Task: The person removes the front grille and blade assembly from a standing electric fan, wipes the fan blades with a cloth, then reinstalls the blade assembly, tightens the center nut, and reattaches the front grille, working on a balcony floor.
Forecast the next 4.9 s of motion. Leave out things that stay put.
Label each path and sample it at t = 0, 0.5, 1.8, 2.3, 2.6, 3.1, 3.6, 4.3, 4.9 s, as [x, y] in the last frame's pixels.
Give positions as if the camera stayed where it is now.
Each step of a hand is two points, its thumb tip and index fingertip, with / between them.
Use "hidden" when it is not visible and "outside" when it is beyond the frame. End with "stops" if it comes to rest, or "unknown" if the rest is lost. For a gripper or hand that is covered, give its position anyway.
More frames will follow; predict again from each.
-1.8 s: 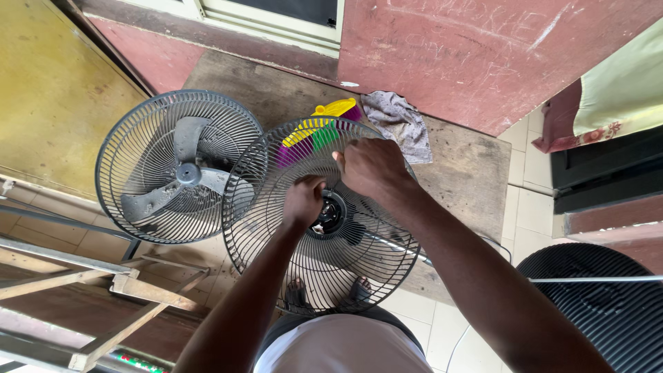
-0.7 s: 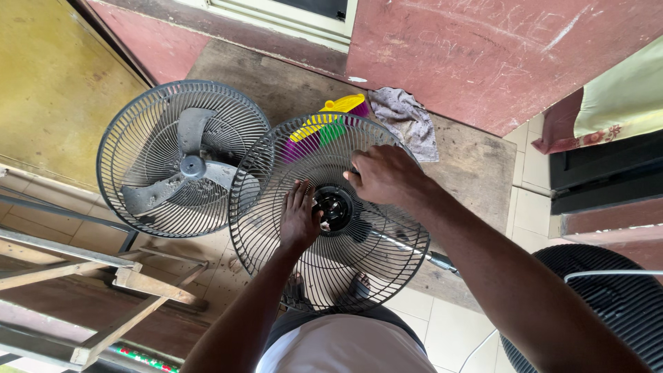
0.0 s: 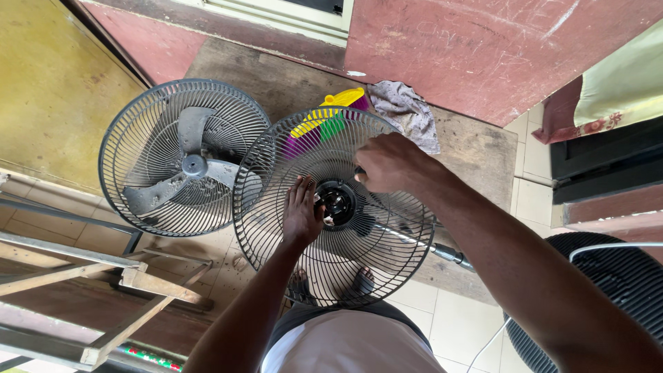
black-handled screwdriver: [357, 172] hidden hidden [379, 155] [409, 165] [473, 165] [497, 163] [439, 179] [446, 170]
standing fan with rear grille: [334, 204] [332, 205] [334, 204] [334, 205] [328, 202] [323, 202] [323, 202] [332, 197] [343, 185]
left hand: [322, 205]/[311, 180] [321, 207]/[310, 181] [324, 208]/[313, 181] [325, 207]/[320, 191] [333, 206]/[327, 196] [357, 197]/[356, 192] [381, 202]/[377, 201] [363, 239]/[332, 218] [363, 229]/[339, 203]
right hand: [363, 182]/[380, 177] [345, 175]/[360, 166] [355, 162]/[365, 147] [384, 154]/[392, 161] [425, 168]/[425, 171] [488, 195]/[470, 186] [478, 186]/[480, 196] [434, 192]/[441, 192] [442, 188]/[447, 188]

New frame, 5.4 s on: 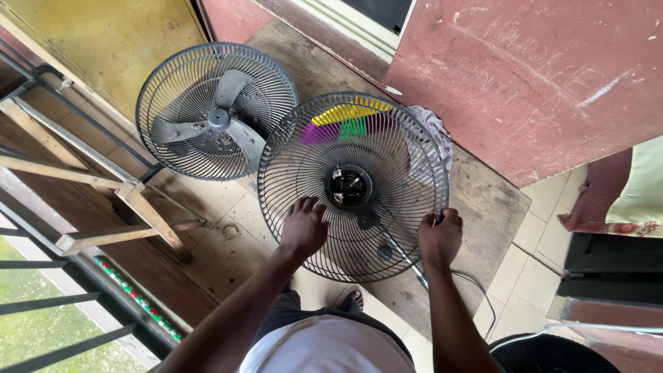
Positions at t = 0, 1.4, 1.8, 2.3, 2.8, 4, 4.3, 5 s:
black-handled screwdriver: [436, 207] [453, 226] [449, 246] [443, 250] hidden hidden hidden [499, 206]
left hand: [329, 224]/[323, 205] [383, 244]/[377, 227] [401, 248]/[397, 232] [417, 259]/[413, 245] [327, 209]/[326, 204] [363, 158]/[365, 156] [445, 171]/[448, 161] [495, 146]/[490, 141]
right hand: [431, 215]/[442, 214] [443, 242]/[445, 241] [447, 257]/[449, 250] [451, 261]/[454, 252] [417, 173]/[412, 170] [407, 165]/[408, 160] [490, 187]/[491, 181] [460, 162]/[471, 150]

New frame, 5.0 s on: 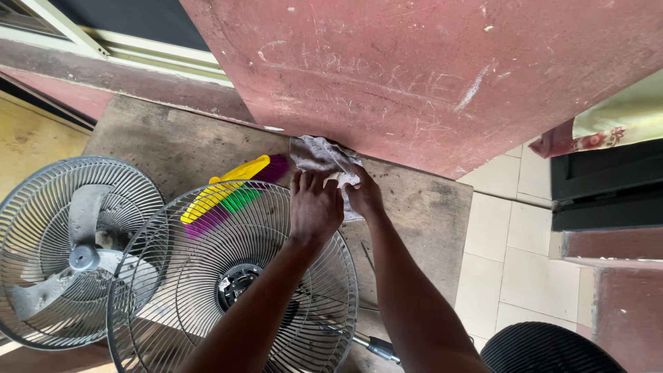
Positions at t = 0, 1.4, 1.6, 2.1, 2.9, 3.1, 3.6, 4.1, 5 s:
grey cloth: [327, 166] [137, 266] [93, 290] [81, 299] [81, 289] [88, 284] [68, 285] [24, 255] [55, 242]
grey three-blade fan propeller: [84, 258] [84, 258] [84, 258] [98, 258] [18, 245] [8, 245] outside [14, 228] [26, 209]
left hand: [340, 190]/[334, 184] [103, 268]/[111, 247] [95, 287]/[81, 275] [98, 300]/[80, 277] [68, 283]/[51, 271] [31, 294]/[36, 273] outside/[5, 272] [18, 248]/[33, 240] [16, 228]/[40, 224]
right hand: [346, 185]/[354, 165] [143, 257]/[134, 239] [104, 286]/[85, 271] [91, 297]/[80, 280] [43, 276]/[63, 262] [52, 269]/[68, 258] [30, 273]/[46, 260] [11, 262]/[7, 251] [43, 235]/[46, 220]

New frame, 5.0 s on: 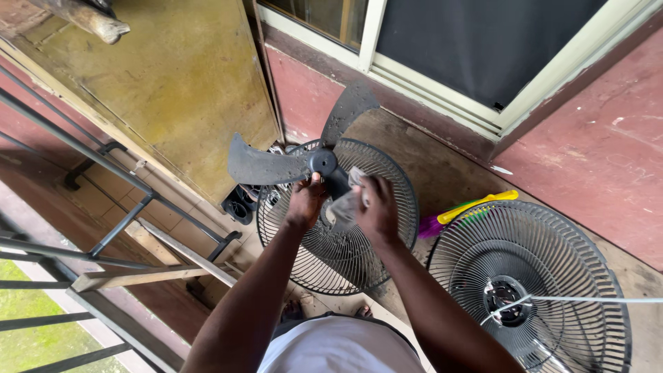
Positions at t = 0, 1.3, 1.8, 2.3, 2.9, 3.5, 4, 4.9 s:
grey cloth: [349, 199] [367, 219] [360, 223] [342, 218] [335, 206] [327, 184] [351, 193] [364, 213]
grey three-blade fan propeller: [323, 162] [297, 163] [292, 158] [301, 158] [306, 173] [313, 187] [316, 198] [301, 212]
left hand: [315, 174]/[319, 177] [295, 180]/[297, 177] [286, 172]/[294, 169] [300, 172]/[303, 170] [300, 186]/[306, 182] [313, 194]/[312, 198] [312, 199]/[313, 201] [299, 211]/[296, 214]
right hand: [356, 191]/[364, 180] [370, 223]/[384, 212] [362, 234]/[364, 200] [342, 242]/[341, 214] [330, 219]/[343, 192] [332, 209]/[327, 178] [353, 220]/[344, 194] [357, 225]/[359, 201]

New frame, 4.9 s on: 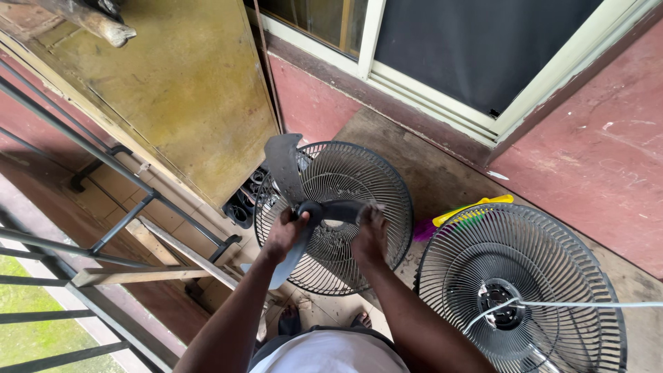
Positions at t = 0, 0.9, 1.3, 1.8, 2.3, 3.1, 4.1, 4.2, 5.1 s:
grey cloth: [371, 214] [360, 217] [361, 225] [362, 201] [386, 208] [364, 199] [372, 204] [371, 210] [347, 201]
grey three-blade fan propeller: [309, 212] [312, 213] [305, 204] [297, 198] [287, 192] [307, 204] [295, 199] [298, 200] [330, 220]
left hand: [307, 211]/[304, 214] [315, 216]/[310, 202] [301, 209]/[305, 194] [294, 201]/[299, 201] [285, 195]/[288, 197] [305, 204]/[307, 199] [292, 200]/[296, 203] [295, 200]/[295, 205] [334, 229]/[319, 216]
right hand: [364, 226]/[366, 202] [363, 223]/[364, 205] [369, 215]/[367, 204] [375, 187]/[374, 196] [397, 198]/[398, 196] [358, 204]/[363, 191] [370, 197]/[373, 193] [373, 196]/[375, 195] [353, 212]/[347, 197]

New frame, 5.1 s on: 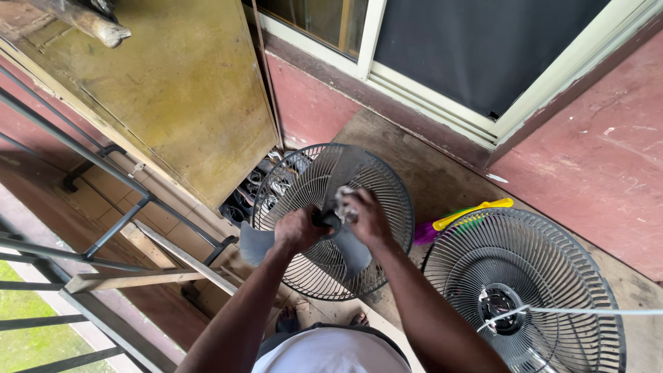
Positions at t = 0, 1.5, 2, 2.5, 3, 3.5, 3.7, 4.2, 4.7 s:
grey cloth: [345, 202] [383, 171] [380, 168] [384, 178] [409, 183] [406, 173] [408, 172] [397, 168] [383, 167]
grey three-blade fan propeller: [327, 222] [334, 232] [335, 228] [324, 213] [328, 172] [328, 179] [324, 181] [328, 188] [335, 187]
left hand: [332, 231]/[317, 217] [336, 242]/[336, 228] [337, 236]/[339, 220] [324, 221]/[327, 207] [328, 200]/[299, 189] [335, 182]/[332, 179] [328, 181]/[327, 177] [329, 188]/[332, 187] [336, 186]/[339, 183]
right hand: [351, 214]/[345, 198] [376, 183]/[383, 162] [379, 178]/[389, 165] [380, 176]/[394, 160] [405, 169]/[407, 165] [428, 161]/[429, 156] [429, 166]/[418, 156] [420, 164]/[411, 156] [391, 156]/[385, 153]

